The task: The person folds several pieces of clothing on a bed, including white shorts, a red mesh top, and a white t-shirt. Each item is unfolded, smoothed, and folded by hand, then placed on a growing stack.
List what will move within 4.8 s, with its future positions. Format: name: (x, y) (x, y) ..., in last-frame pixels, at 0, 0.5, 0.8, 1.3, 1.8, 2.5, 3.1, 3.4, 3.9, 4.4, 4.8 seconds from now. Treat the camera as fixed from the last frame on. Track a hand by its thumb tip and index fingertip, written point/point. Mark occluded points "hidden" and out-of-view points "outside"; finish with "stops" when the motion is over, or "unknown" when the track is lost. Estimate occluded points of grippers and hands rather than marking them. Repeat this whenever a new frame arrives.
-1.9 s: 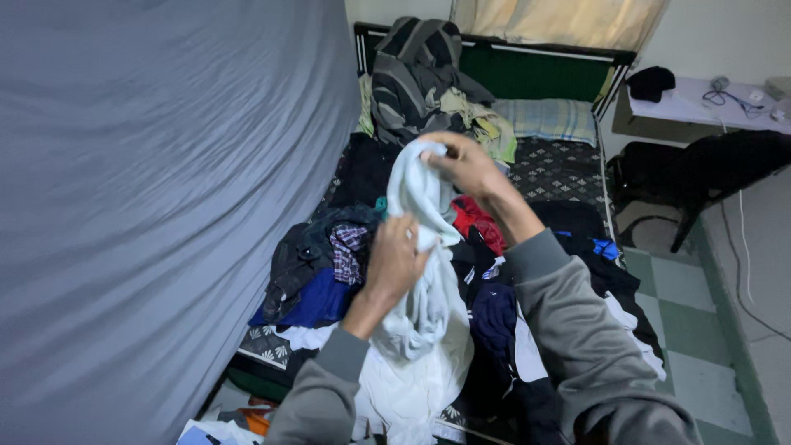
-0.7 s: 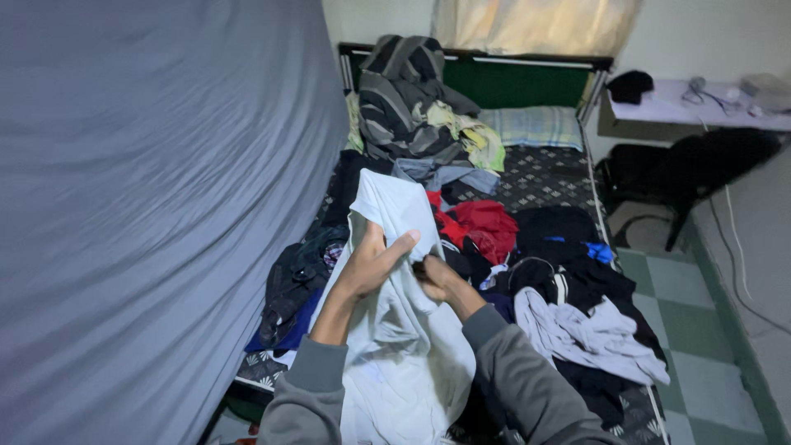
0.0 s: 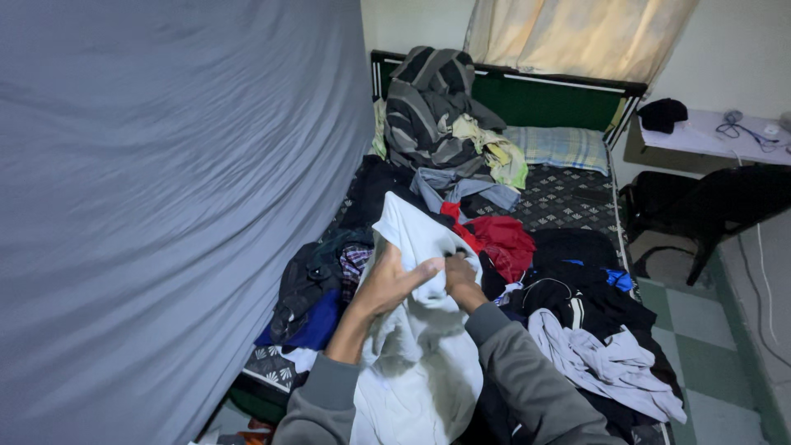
pale blue-white t-shirt: (414, 278) (418, 273) (411, 284) (426, 250) (434, 261) (437, 258) (400, 259) (392, 262) (416, 280) (431, 284) (428, 280)
left hand: (437, 266)/(401, 216) (434, 254)/(410, 213) (379, 233)/(359, 217) (381, 200)/(393, 205) (416, 263)/(402, 239) (361, 264)/(342, 240) (296, 214)/(300, 210) (289, 207)/(289, 205) (294, 205)/(300, 205) (356, 272)/(388, 273) (314, 244)/(327, 249)
right hand: (435, 271)/(445, 264) (429, 258)/(418, 251) (475, 235)/(464, 231) (487, 186)/(509, 138) (458, 176)/(447, 170) (498, 190)/(489, 180) (518, 241)/(502, 214) (513, 249)/(512, 254) (554, 201)/(542, 208) (496, 254)/(474, 249) (561, 213)/(543, 217)

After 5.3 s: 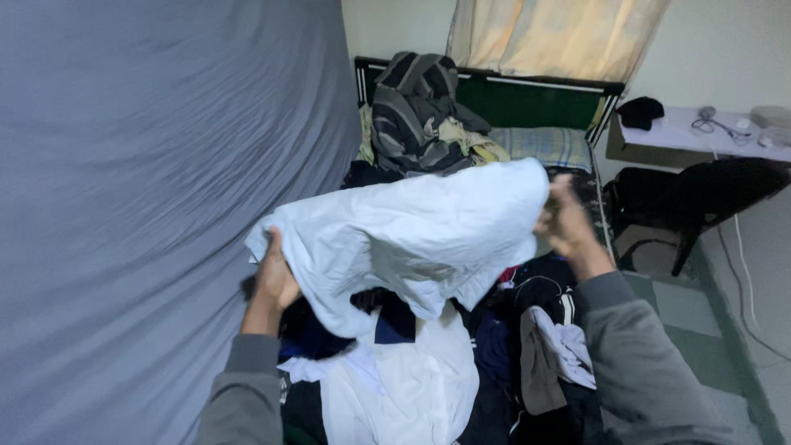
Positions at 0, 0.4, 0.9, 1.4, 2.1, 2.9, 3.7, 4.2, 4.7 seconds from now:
pale blue-white t-shirt: (405, 235) (389, 283) (392, 259) (384, 239) (387, 225) (382, 239) (382, 239) (403, 273) (397, 275)
left hand: (271, 230)/(306, 223) (305, 223)/(293, 207) (282, 208)/(287, 213) (252, 182)/(261, 177) (242, 162)/(238, 152) (253, 205)/(245, 186) (232, 203)/(221, 206) (254, 221)/(259, 224) (364, 228)/(371, 230)
right hand: (550, 191)/(529, 194) (512, 214)/(505, 217) (517, 185)/(505, 196) (510, 171)/(511, 180) (529, 144)/(530, 136) (514, 179)/(508, 163) (524, 182)/(531, 189) (545, 164)/(548, 183) (427, 216)/(432, 219)

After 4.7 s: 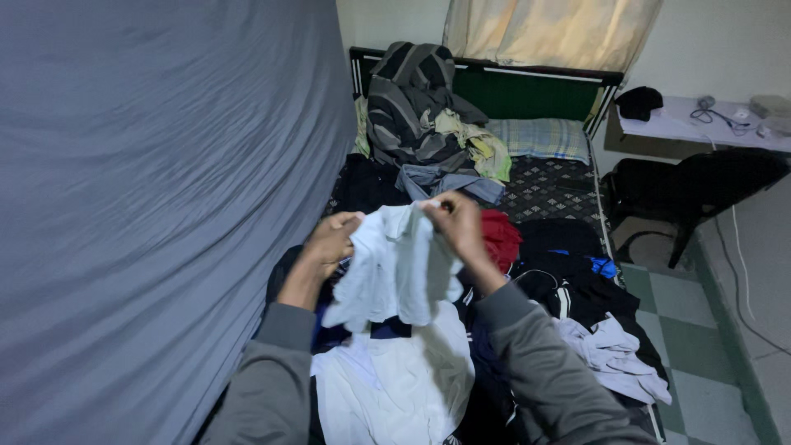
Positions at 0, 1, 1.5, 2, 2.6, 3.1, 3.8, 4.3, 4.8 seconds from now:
pale blue-white t-shirt: (393, 266) (398, 310) (395, 315) (399, 323) (404, 315) (405, 313) (400, 315) (399, 311) (366, 304)
left hand: (359, 219)/(367, 221) (391, 257)/(395, 249) (389, 257)/(394, 236) (397, 265)/(394, 250) (403, 264)/(400, 263) (400, 267)/(403, 265) (400, 267)/(400, 262) (379, 255)/(380, 254) (358, 230)/(363, 228)
right hand: (423, 206)/(428, 209) (409, 250)/(409, 247) (407, 264)/(406, 250) (407, 267)/(406, 261) (420, 252)/(425, 249) (410, 260)/(411, 256) (411, 270)/(397, 262) (437, 267)/(420, 260) (414, 347)/(410, 320)

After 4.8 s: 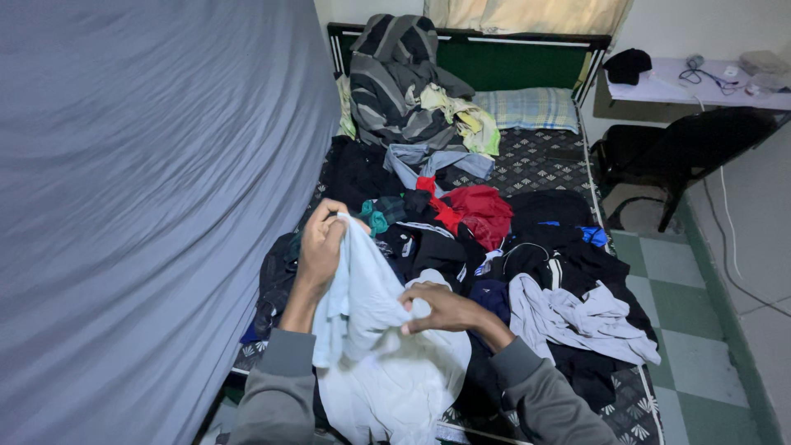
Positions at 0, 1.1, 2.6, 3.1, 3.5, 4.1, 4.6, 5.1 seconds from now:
pale blue-white t-shirt: (356, 294) (376, 271) (376, 271) (421, 262) (415, 312) (433, 288) (428, 291) (430, 272)
left hand: (345, 219)/(349, 216) (303, 231)/(303, 228) (298, 223)/(298, 218) (328, 185)/(330, 185) (348, 223)/(341, 209) (370, 265)/(396, 260) (367, 260)/(398, 258) (369, 251)/(388, 252)
right hand: (407, 334)/(402, 307) (451, 251)/(459, 235) (464, 259)/(462, 253) (519, 178)/(506, 153) (447, 246)/(425, 237) (452, 230)/(422, 235) (482, 241)/(450, 246) (460, 239)/(448, 242)

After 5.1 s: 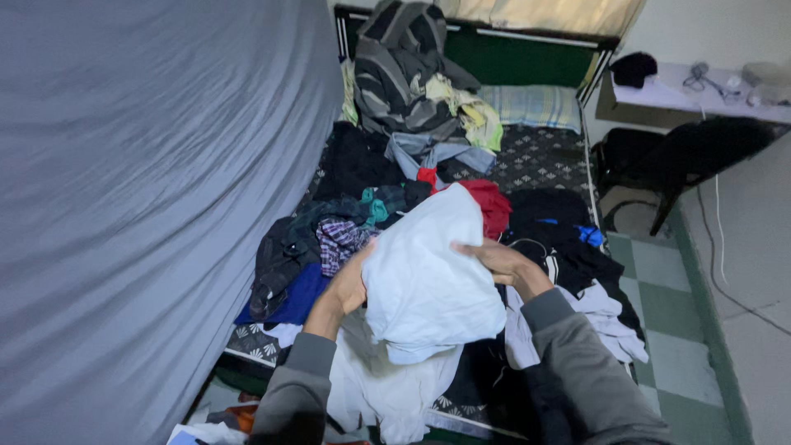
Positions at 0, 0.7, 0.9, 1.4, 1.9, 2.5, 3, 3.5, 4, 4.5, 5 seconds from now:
pale blue-white t-shirt: (433, 274) (417, 268) (417, 269) (406, 255) (393, 269) (401, 243) (400, 257) (378, 270) (386, 271) (401, 296) (395, 291)
left hand: (374, 250)/(392, 252) (363, 247)/(363, 238) (369, 244)/(364, 225) (370, 220)/(358, 221) (338, 207)/(361, 220) (340, 263)/(350, 256) (339, 278)/(345, 269) (349, 270)/(359, 261) (332, 266)/(351, 258) (344, 284)/(355, 281) (345, 299)/(341, 282)
right hand: (465, 243)/(451, 246) (470, 231)/(473, 223) (470, 231)/(467, 219) (464, 233)/(463, 230) (460, 234)/(436, 238) (480, 221)/(452, 221) (478, 230)/(455, 228) (424, 298)/(412, 280) (445, 269)/(429, 254) (453, 276)/(441, 271) (441, 281)/(433, 272)

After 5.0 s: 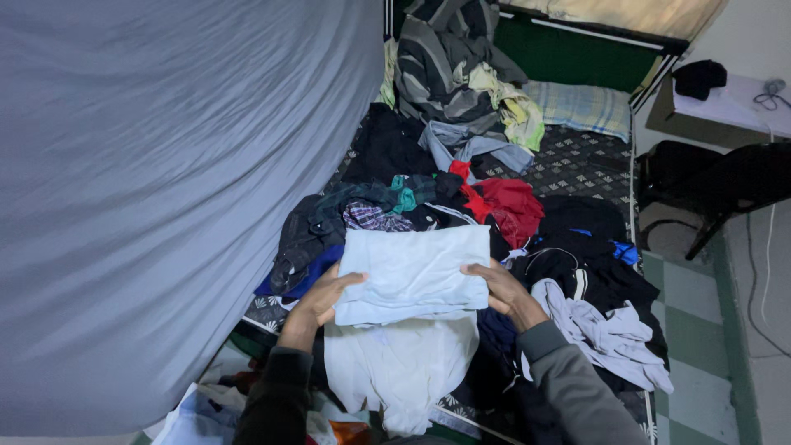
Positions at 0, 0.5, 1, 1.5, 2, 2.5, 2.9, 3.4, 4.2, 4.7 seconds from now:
pale blue-white t-shirt: (414, 273) (408, 264) (398, 283) (347, 307) (304, 350) (309, 440) outside outside outside outside
white garment with navy panel: (402, 362) (402, 362) (402, 362) (402, 362) (402, 362) (402, 362) (402, 362) (402, 362) (354, 319) (363, 280)
left hand: (363, 276)/(360, 257) (405, 277)/(385, 253) (356, 279)/(371, 268) (298, 317)/(325, 295) (269, 366)/(281, 351) outside outside outside (322, 418)/(296, 404) (376, 333)/(368, 319)
right hand: (462, 268)/(455, 257) (408, 284)/(417, 247) (413, 344)/(399, 330) (370, 311)/(367, 302) (319, 347)/(321, 331) (298, 421)/(299, 414) outside/(302, 429) outside (398, 372)/(397, 361) (386, 332)/(380, 333)

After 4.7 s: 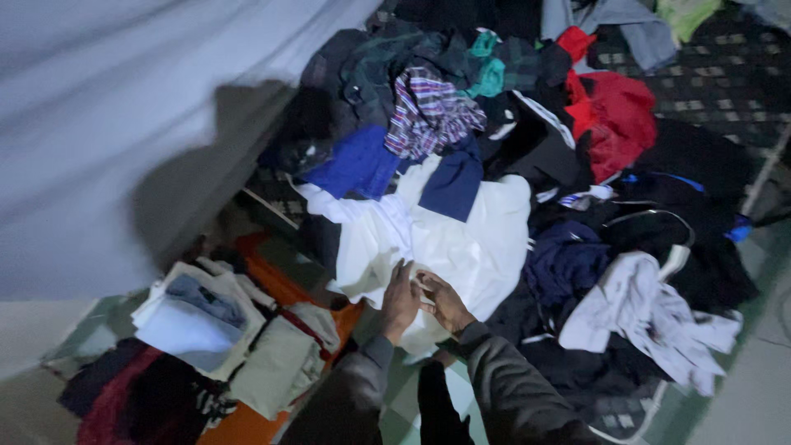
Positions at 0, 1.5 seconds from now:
white garment with navy panel: (439, 247) (452, 296)
left hand: (416, 284)/(411, 262) (368, 271)/(367, 254)
right hand: (426, 280)/(417, 274) (389, 233)/(389, 228)

